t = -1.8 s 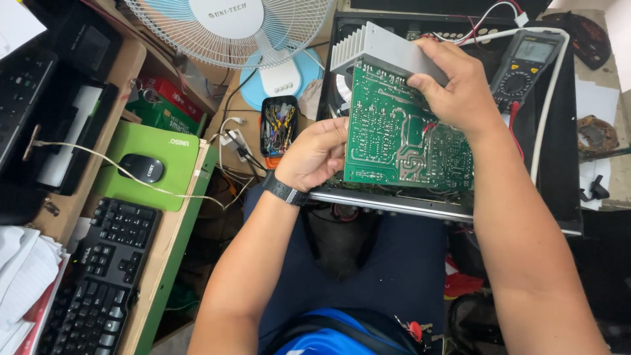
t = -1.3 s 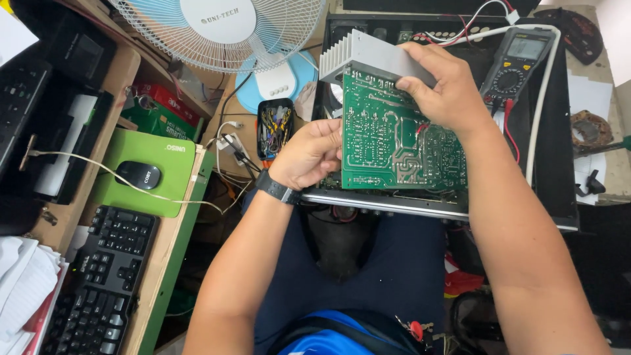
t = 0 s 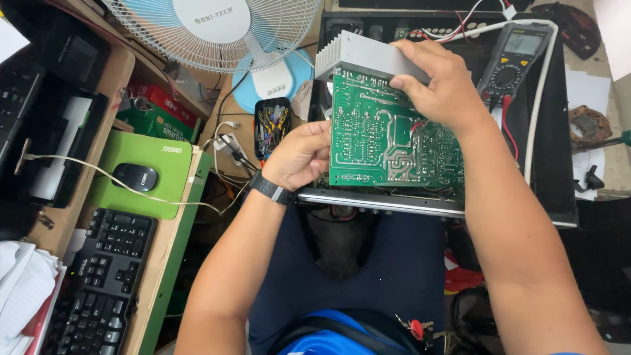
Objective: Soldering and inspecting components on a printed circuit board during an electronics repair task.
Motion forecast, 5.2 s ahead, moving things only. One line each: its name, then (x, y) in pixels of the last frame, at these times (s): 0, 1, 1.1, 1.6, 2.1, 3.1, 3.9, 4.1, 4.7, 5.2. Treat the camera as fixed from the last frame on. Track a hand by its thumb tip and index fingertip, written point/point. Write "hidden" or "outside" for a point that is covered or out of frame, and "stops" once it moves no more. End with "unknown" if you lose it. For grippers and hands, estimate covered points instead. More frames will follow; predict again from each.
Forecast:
green circuit board with aluminium heatsink: (398, 126) (395, 124) (395, 121) (398, 122) (398, 123) (398, 124) (396, 123) (396, 121) stops
left hand: (338, 134)/(344, 133) (320, 130)/(317, 120) (322, 131)/(318, 119) (327, 134)/(320, 122) (328, 133)/(323, 126) (327, 133)/(320, 130) (323, 135)/(321, 122) (324, 132)/(324, 118) (318, 121)/(328, 113) (339, 126)/(344, 120)
right hand: (395, 79)/(392, 45) (384, 86)/(385, 50) (383, 87)/(384, 51) (382, 89)/(385, 49) (381, 91)/(385, 53) (379, 93)/(384, 55) (383, 87)/(384, 53) (385, 85)/(386, 51) (359, 137)/(355, 123) (354, 147)/(351, 131)

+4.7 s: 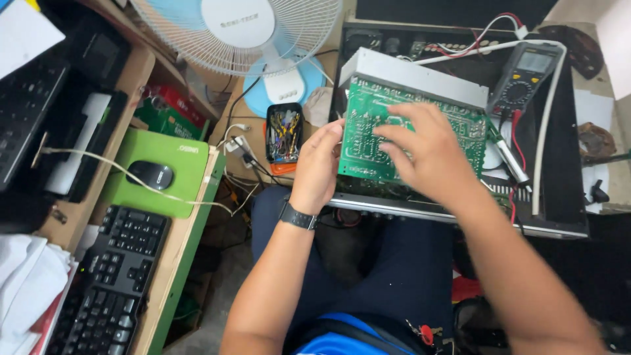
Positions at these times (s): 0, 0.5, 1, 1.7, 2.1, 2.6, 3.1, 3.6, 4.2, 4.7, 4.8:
green circuit board with aluminium heatsink: (414, 123) (414, 126) (415, 130) (374, 143) (427, 121) (408, 125) (407, 125) stops
green-handled soldering iron: (624, 156) (624, 156) (624, 156) outside (613, 163) (453, 149) (438, 155) (432, 154) (431, 152) (447, 135) (444, 134)
left hand: (339, 127)/(348, 119) (358, 133)/(362, 127) (349, 130)/(356, 126) (317, 151)/(311, 144) (354, 115)/(370, 106) (345, 133)/(348, 133) (344, 131)/(351, 132) (343, 132)/(349, 133) (344, 139)/(348, 138) (340, 131)/(352, 130) (332, 120)/(343, 126)
right hand: (382, 144)/(378, 131) (377, 154)/(375, 138) (478, 142)/(476, 136) (630, 132)/outside (627, 187)/(621, 173) (469, 147)/(471, 144) (453, 155)/(456, 153) (452, 155)/(454, 153) (450, 154)/(452, 155) (474, 132)/(476, 136) (470, 130)/(471, 134)

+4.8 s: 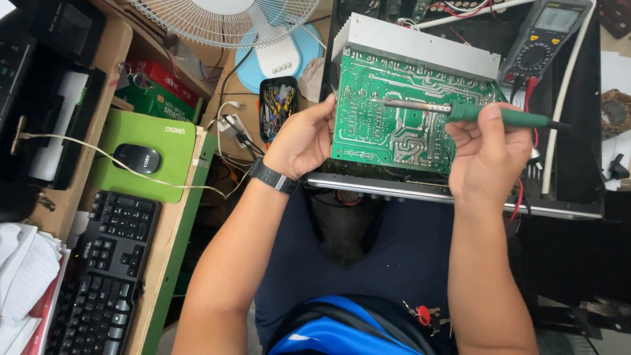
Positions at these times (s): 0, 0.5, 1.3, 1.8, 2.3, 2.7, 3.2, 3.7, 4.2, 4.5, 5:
green-handled soldering iron: (462, 112) (449, 116) (445, 115) (443, 116) (443, 118) (441, 117) (446, 107) (447, 101) (458, 102) stops
right hand: (490, 105)/(491, 110) (473, 109)/(472, 113) (470, 109)/(470, 111) (466, 111)/(469, 111) (458, 120)/(472, 112) (459, 116)/(469, 113) (462, 108)/(477, 97) (464, 101)/(480, 88) (473, 102)/(488, 89) (482, 104)/(497, 94) (478, 105)/(493, 96)

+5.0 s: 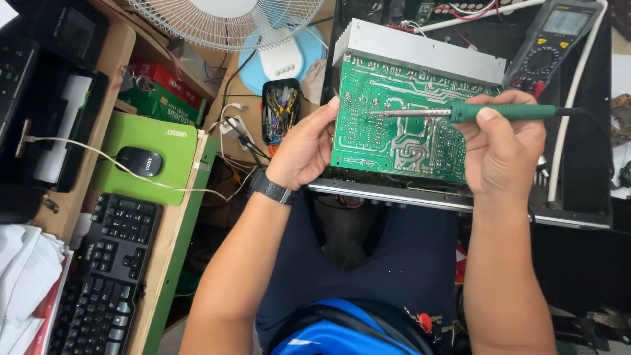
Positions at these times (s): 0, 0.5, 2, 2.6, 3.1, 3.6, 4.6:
green-handled soldering iron: (463, 112) (462, 112) (453, 140) (440, 146) (438, 145) (437, 145) (449, 139)
left hand: (336, 101)/(359, 104) (336, 103)/(354, 114) (336, 105)/(358, 115) (338, 104)/(354, 121) (338, 104)/(354, 123) (338, 105)/(356, 119) (335, 107)/(343, 108)
right hand: (481, 111)/(497, 102) (481, 112)/(496, 101) (473, 144)/(487, 142) (459, 153)/(471, 150) (457, 151)/(470, 149) (456, 151)/(469, 150) (472, 151)/(485, 150)

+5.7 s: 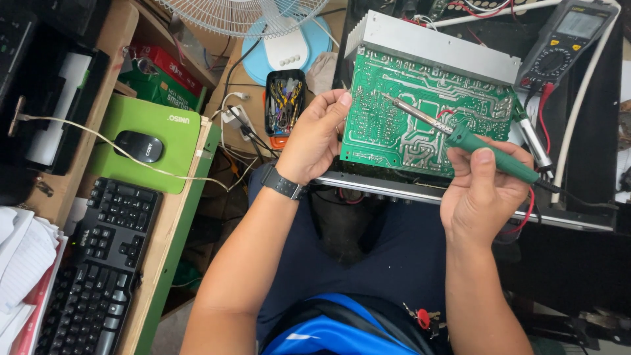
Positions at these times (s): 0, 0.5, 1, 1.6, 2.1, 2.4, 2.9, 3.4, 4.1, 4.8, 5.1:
green-handled soldering iron: (459, 136) (458, 137) (452, 144) (436, 163) (436, 161) (429, 166) (431, 164) (476, 146) (475, 144) (456, 142) (455, 140)
left hand: (346, 97)/(351, 94) (345, 98)/(351, 93) (345, 98)/(351, 95) (346, 99)/(353, 96) (347, 98)/(353, 98) (346, 99)/(351, 96) (345, 98)/(351, 95) (347, 99)/(354, 99) (345, 99)/(368, 112) (348, 102)/(363, 111) (347, 104)/(356, 116)
right hand: (483, 148)/(494, 146) (482, 148)/(492, 146) (472, 152)/(485, 150) (449, 176)/(470, 174) (449, 175)/(470, 173) (439, 177)/(461, 181) (441, 180)/(462, 180) (499, 165)/(521, 161) (504, 149)/(509, 145) (478, 148)/(492, 144) (479, 143)/(491, 140)

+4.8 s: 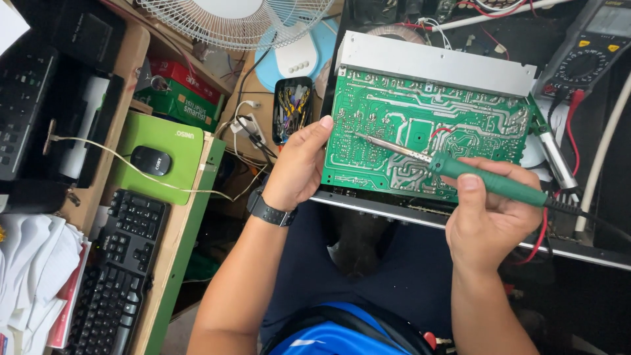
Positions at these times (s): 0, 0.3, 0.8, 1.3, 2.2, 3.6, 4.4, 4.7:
green-handled soldering iron: (445, 165) (444, 163) (456, 108) (453, 100) (457, 100) (470, 85) (450, 99) (447, 98)
left hand: (330, 121)/(349, 128) (331, 121)/(343, 132) (331, 122)/(335, 119) stops
right hand: (468, 173)/(485, 168) (469, 168)/(484, 163) (485, 92)/(489, 88) (480, 80)/(482, 78) (483, 83)/(490, 78) (494, 75)/(525, 49) (469, 85)/(486, 70) (468, 82)/(484, 66)

